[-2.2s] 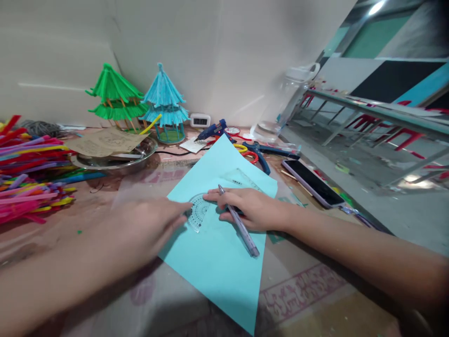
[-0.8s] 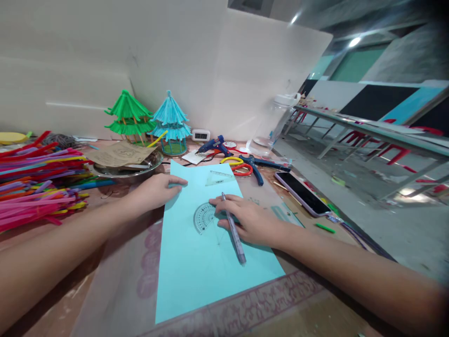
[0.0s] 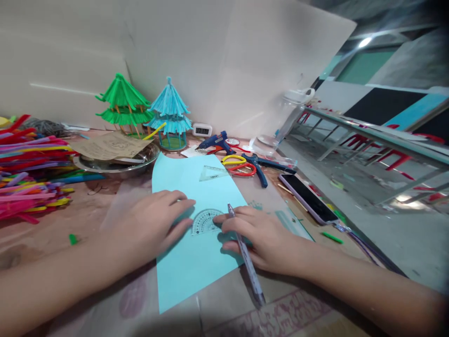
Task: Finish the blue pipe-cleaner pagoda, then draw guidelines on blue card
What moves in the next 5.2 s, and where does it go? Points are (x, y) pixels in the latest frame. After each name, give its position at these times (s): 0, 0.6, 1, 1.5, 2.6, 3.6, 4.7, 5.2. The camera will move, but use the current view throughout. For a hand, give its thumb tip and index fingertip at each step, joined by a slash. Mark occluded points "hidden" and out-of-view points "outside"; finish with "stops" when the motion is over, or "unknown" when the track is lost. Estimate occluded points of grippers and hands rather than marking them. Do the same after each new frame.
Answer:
lavender pen: (246, 256) (251, 244) (252, 238) (252, 237) (254, 240) (254, 240) (253, 241) (262, 222)
left hand: (188, 219)/(193, 206) (195, 239)/(208, 222) (193, 242)/(209, 223) (193, 240)/(208, 224) (190, 241)/(206, 224) (191, 240)/(205, 225) (191, 237)/(203, 232) (190, 240)/(199, 231)
right hand: (225, 248)/(222, 235) (230, 239)/(226, 228) (231, 235)/(227, 230) (232, 234)/(228, 230) (232, 235)/(229, 230) (232, 233)/(228, 229) (232, 233)/(228, 229) (234, 219)/(215, 219)

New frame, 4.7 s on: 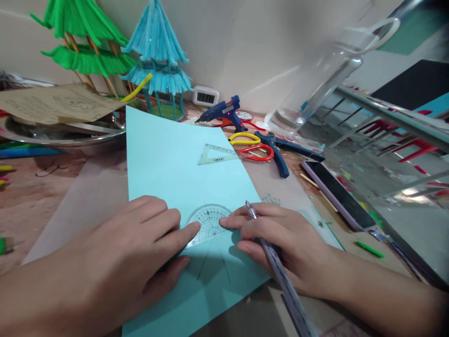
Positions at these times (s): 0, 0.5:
lavender pen: (276, 267) (337, 280)
right hand: (241, 247)/(236, 241) (262, 259)/(219, 236)

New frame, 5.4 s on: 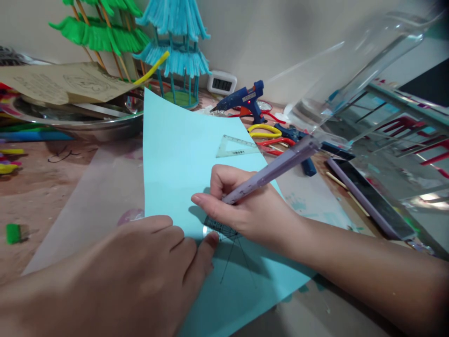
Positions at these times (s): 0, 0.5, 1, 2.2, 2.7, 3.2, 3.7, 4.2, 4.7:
clear semicircular protractor: hidden hidden (222, 226) (242, 246) (192, 236) (130, 223) hidden hidden hidden
clear triangular set square: (234, 147) (234, 147) (234, 147) (234, 147) (234, 147) (234, 147) (234, 147) (233, 147) (247, 154)
lavender pen: (267, 175) (266, 174) hidden (279, 148) (283, 151) (275, 153) (336, 139) (267, 166) (296, 203)

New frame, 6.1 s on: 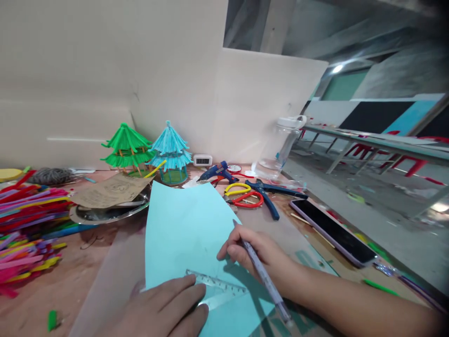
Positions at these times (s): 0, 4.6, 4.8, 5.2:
clear triangular set square: (214, 289) (201, 281) stops
lavender pen: (261, 271) (259, 277) (255, 282) (256, 284)
right hand: (225, 248)/(225, 255) (232, 275)/(229, 285) (237, 295)/(228, 304) (237, 296)/(226, 302)

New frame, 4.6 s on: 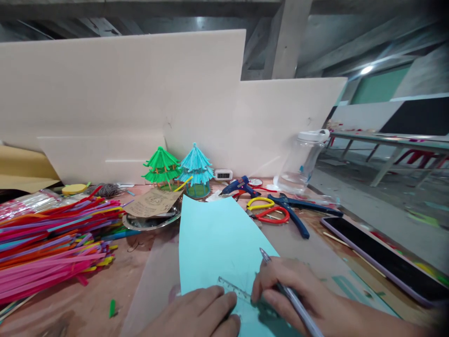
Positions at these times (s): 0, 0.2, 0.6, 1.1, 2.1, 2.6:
lavender pen: (292, 297) (288, 302) (289, 304) (289, 308) (301, 327) (297, 321)
right hand: (263, 290)/(260, 301) (270, 312)/(261, 321) (269, 314)/(258, 319) (275, 330)/(260, 324) outside/(262, 330) (273, 334)/(265, 330)

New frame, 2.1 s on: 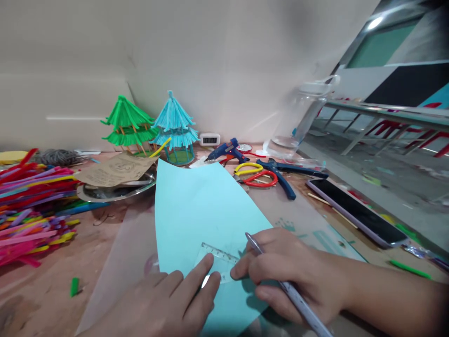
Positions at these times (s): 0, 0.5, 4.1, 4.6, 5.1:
lavender pen: (288, 286) (284, 282) (287, 280) (288, 282) (284, 276)
left hand: (183, 290)/(211, 278) (187, 294)/(212, 278) (184, 298)/(223, 285) unknown
right hand: (258, 299)/(246, 291) (257, 294)/(249, 292) (254, 279)/(261, 285) (254, 284)/(260, 287) (256, 283)/(259, 286)

